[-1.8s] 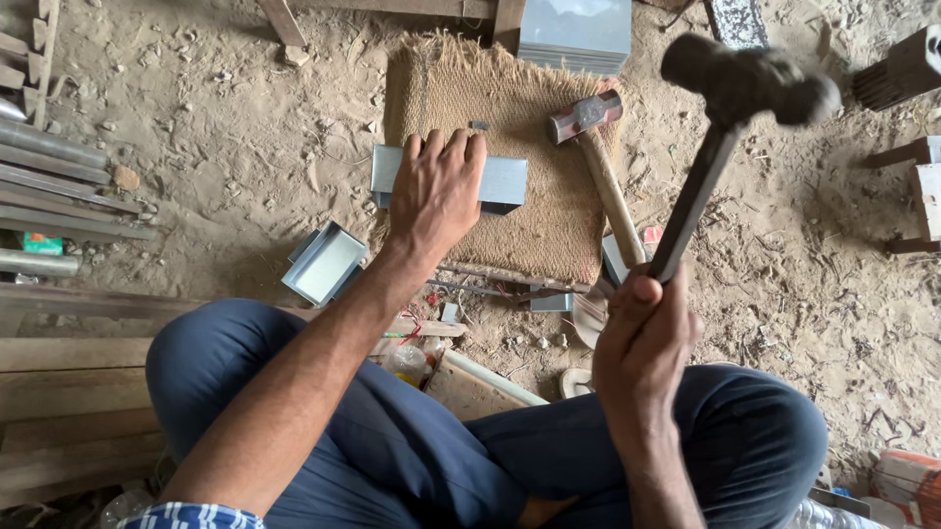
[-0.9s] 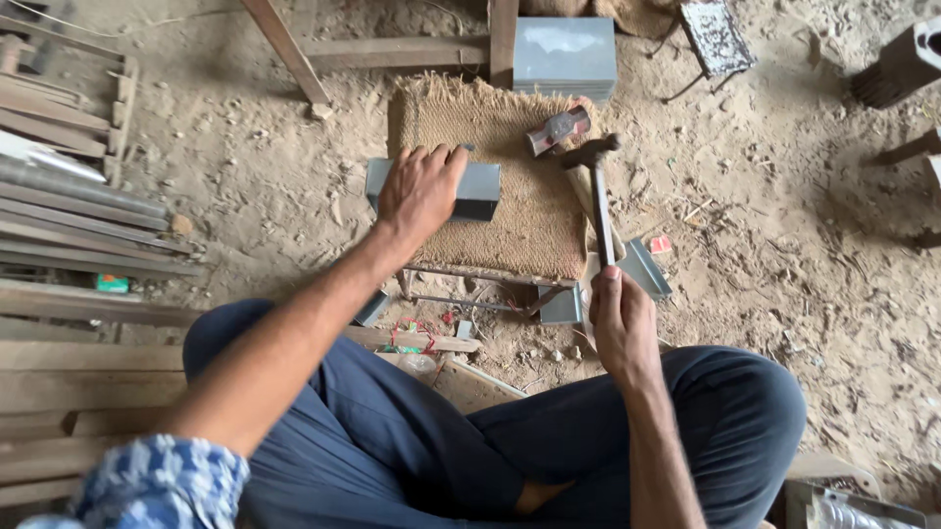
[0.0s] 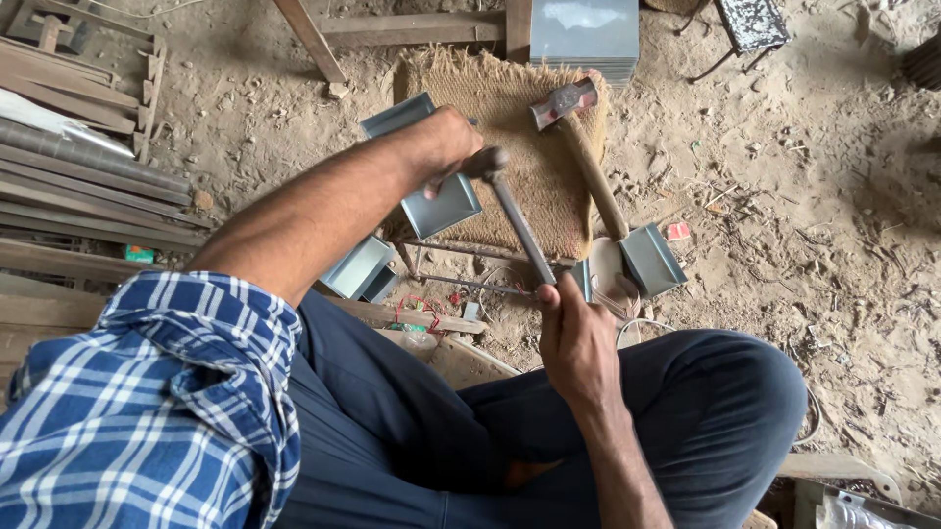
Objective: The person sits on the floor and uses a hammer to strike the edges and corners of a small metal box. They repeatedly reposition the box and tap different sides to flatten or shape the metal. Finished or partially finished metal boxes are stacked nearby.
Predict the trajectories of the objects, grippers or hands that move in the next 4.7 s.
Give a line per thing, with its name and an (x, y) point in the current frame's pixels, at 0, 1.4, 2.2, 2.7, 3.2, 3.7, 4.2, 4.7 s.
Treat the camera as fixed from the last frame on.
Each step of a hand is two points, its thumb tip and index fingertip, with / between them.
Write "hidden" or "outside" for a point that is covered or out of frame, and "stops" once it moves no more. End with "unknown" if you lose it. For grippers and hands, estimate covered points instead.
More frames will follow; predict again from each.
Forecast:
ball-peen hammer: (516, 220) (519, 236) (550, 226) (583, 225) (575, 204) (576, 196) (540, 201) (539, 213)
rectangular sheet-metal box: (421, 166) (422, 158) (423, 189) (439, 157) (448, 160) (447, 180) stops
left hand: (424, 177)/(438, 172) (409, 140)/(414, 147) (420, 157)/(419, 161) (460, 143)/(462, 143) (447, 143)/(457, 134) (459, 164)/(463, 139) (459, 167)/(468, 133) (469, 187)/(463, 141)
right hand: (545, 290)/(551, 310) (557, 302)/(554, 331) (559, 284)/(548, 310) (571, 282)/(567, 291) (576, 264)/(564, 292) (564, 260)/(562, 280) (519, 269)/(519, 270) (516, 273)/(518, 287)

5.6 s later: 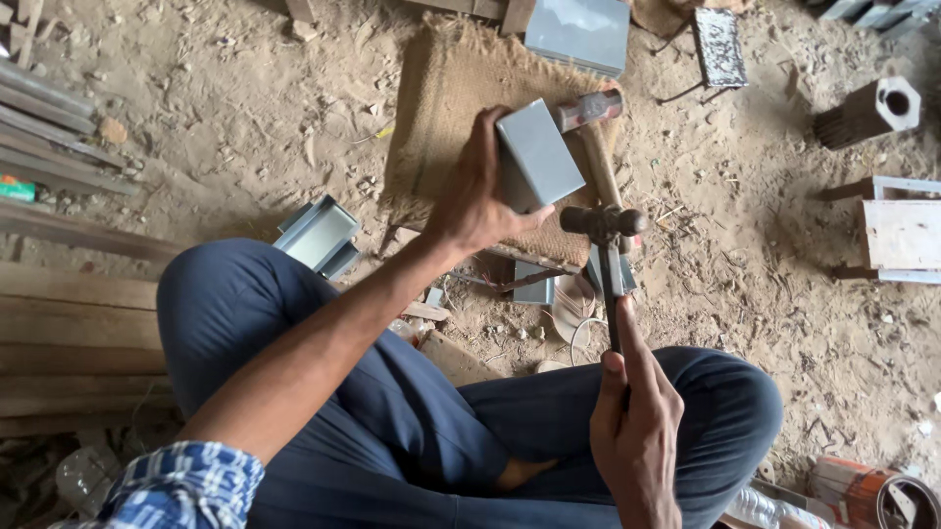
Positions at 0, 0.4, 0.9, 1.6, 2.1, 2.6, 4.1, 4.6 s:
ball-peen hammer: (610, 276) (807, 238) (603, 277) (683, 243) (641, 240) (638, 239) (607, 245) (610, 251)
rectangular sheet-metal box: (535, 157) (543, 152) (543, 154) (541, 155) (549, 172) (544, 162) (525, 135) (533, 149)
left hand: (558, 214)/(507, 107) (558, 201)/(504, 109) (554, 201)/(504, 108) (556, 205)/(507, 114) (559, 207)/(539, 131) (559, 206)/(570, 167) (554, 195)/(488, 108) (550, 195)/(489, 112)
right hand: (615, 356)/(634, 302) (743, 348)/(796, 293) (618, 347)/(619, 295) (656, 305)/(691, 264) (630, 299)/(654, 260) (625, 292)/(650, 256) (609, 300)/(621, 261) (609, 309)/(624, 270)

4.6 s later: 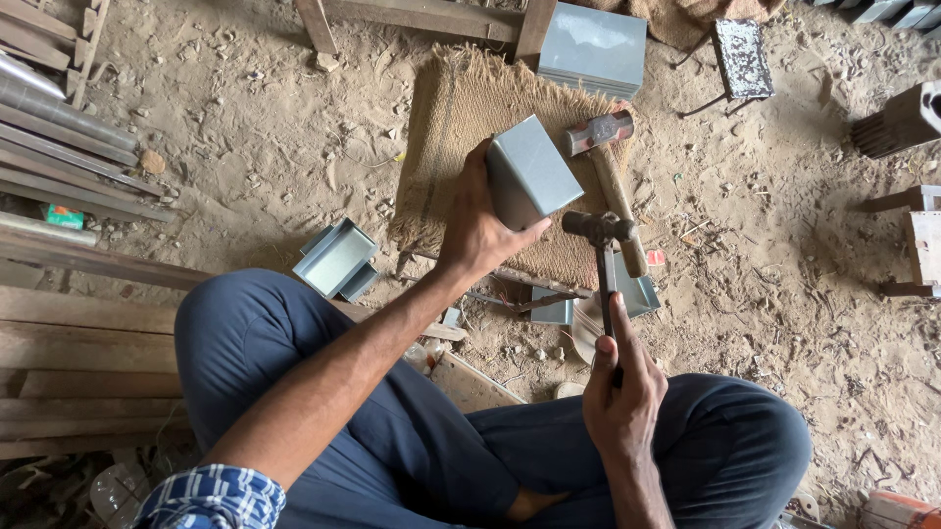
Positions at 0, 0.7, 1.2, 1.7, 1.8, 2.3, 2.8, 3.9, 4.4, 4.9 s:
ball-peen hammer: (606, 276) (652, 258) (616, 284) (646, 276) (648, 280) (653, 271) (649, 275) (640, 273) (637, 276) (642, 284)
right hand: (605, 335)/(620, 296) (644, 333)/(666, 293) (621, 347)/(633, 302) (629, 342)/(658, 302) (631, 340)/(659, 302) (635, 341)/(665, 305) (634, 339)/(660, 304) (627, 336)/(651, 304) (624, 337)/(648, 300) (629, 342)/(656, 305)

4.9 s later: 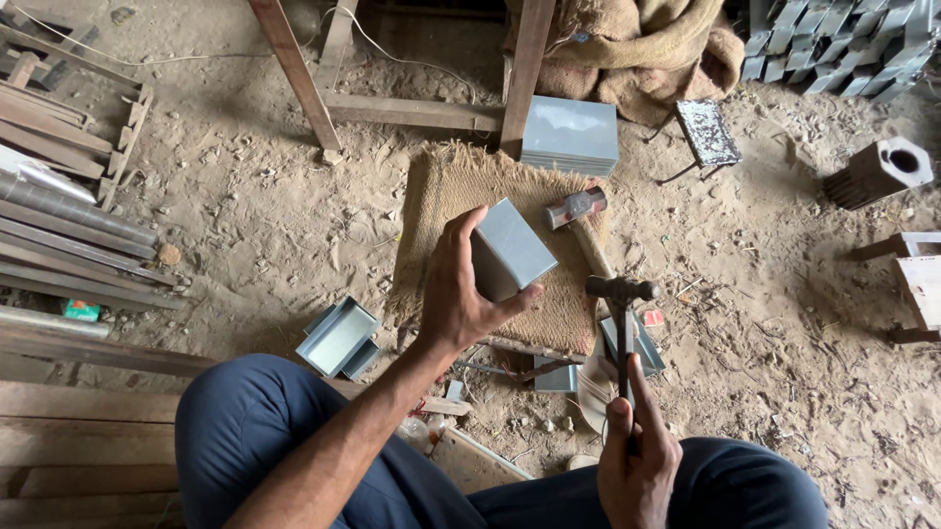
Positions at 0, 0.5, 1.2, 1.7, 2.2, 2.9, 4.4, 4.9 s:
ball-peen hammer: (623, 338) (617, 335) (638, 338) (658, 299) (559, 256) (645, 283) (547, 331) (569, 341)
rectangular sheet-metal box: (509, 250) (508, 251) (506, 253) (524, 291) (526, 294) (524, 298) (481, 262) (480, 264)
left hand: (536, 291)/(478, 208) (530, 289)/(477, 211) (523, 301)/(510, 236) (515, 354)/(511, 248) (516, 356)/(511, 247) (517, 361)/(518, 262) (501, 303)/(507, 235) (499, 304)/(507, 236)
right hand: (618, 398)/(640, 358) (611, 398)/(631, 358) (626, 401)/(652, 360) (659, 378)/(681, 328) (603, 323)/(592, 279) (639, 359)/(661, 306) (563, 410)/(566, 362) (563, 408)/(580, 361)

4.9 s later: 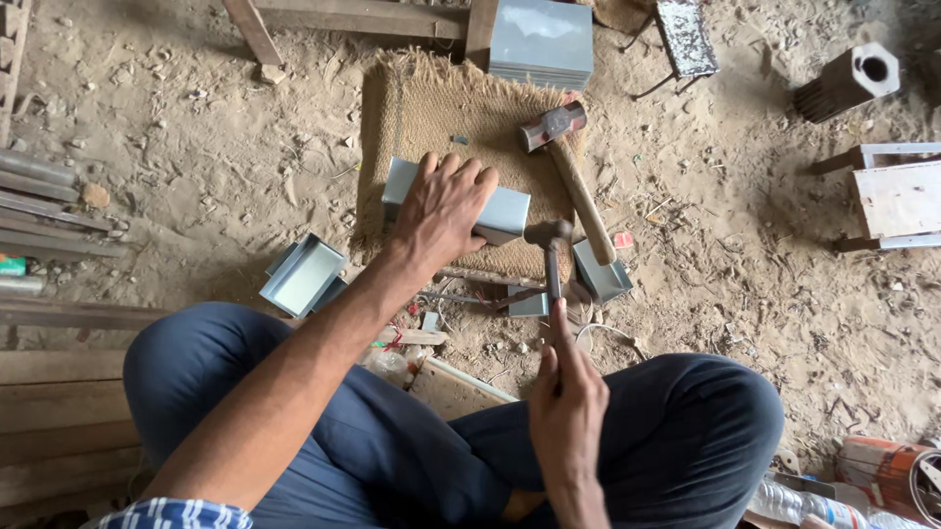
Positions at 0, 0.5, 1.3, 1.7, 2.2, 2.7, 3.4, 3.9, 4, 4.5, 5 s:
ball-peen hammer: (554, 279) (602, 228) (608, 231) (650, 259) (652, 257) (591, 243) (593, 226) (534, 203) (548, 188) (625, 193) (685, 194)
rectangular sheet-metal box: (456, 201) (452, 202) (446, 196) (455, 176) (521, 210) (505, 231) (503, 227) (501, 226) (506, 226) stops
left hand: (477, 244)/(484, 169) (474, 248)/(479, 173) (472, 237)/(471, 181) (480, 214)/(509, 136) (509, 263)/(512, 155) (512, 288)/(484, 181) (517, 288)/(483, 186) stops
right hand: (549, 346)/(566, 299) (589, 298)/(609, 255) (592, 301)/(613, 259) (627, 328)/(655, 281) (628, 316)/(661, 278) (584, 303)/(605, 265) (581, 295)/(603, 254) (561, 280)/(558, 232) (582, 272)/(578, 222) (620, 291)/(633, 244) (664, 303)/(707, 252)

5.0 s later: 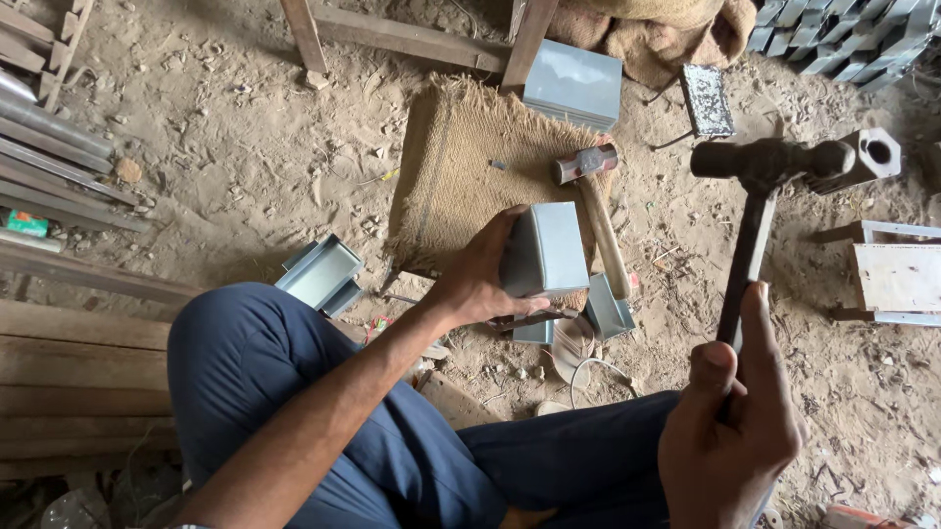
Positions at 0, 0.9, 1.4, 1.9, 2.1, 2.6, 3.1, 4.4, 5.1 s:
ball-peen hammer: (748, 242) (626, 288) (630, 285) (626, 286) (627, 285) (626, 285) (628, 286) (705, 298) (710, 305)
rectangular sheet-metal box: (545, 250) (550, 243) (545, 240) (546, 241) (547, 241) (548, 241) (549, 243) (484, 229) (486, 231)
left hand: (546, 312)/(523, 209) (550, 304)/(529, 202) (548, 302)/(526, 201) (550, 304)/(524, 199) (549, 304)/(523, 199) (551, 303)/(525, 199) (538, 303)/(522, 193) (507, 258)/(512, 187) (506, 261)/(512, 188)
right hand: (718, 344)/(761, 300) (614, 344)/(637, 309) (618, 336)/(639, 305) (616, 337)/(635, 305) (616, 337)/(636, 306) (615, 336)/(636, 306) (616, 336)/(638, 306) (653, 361)/(688, 336) (654, 360)/(694, 333)

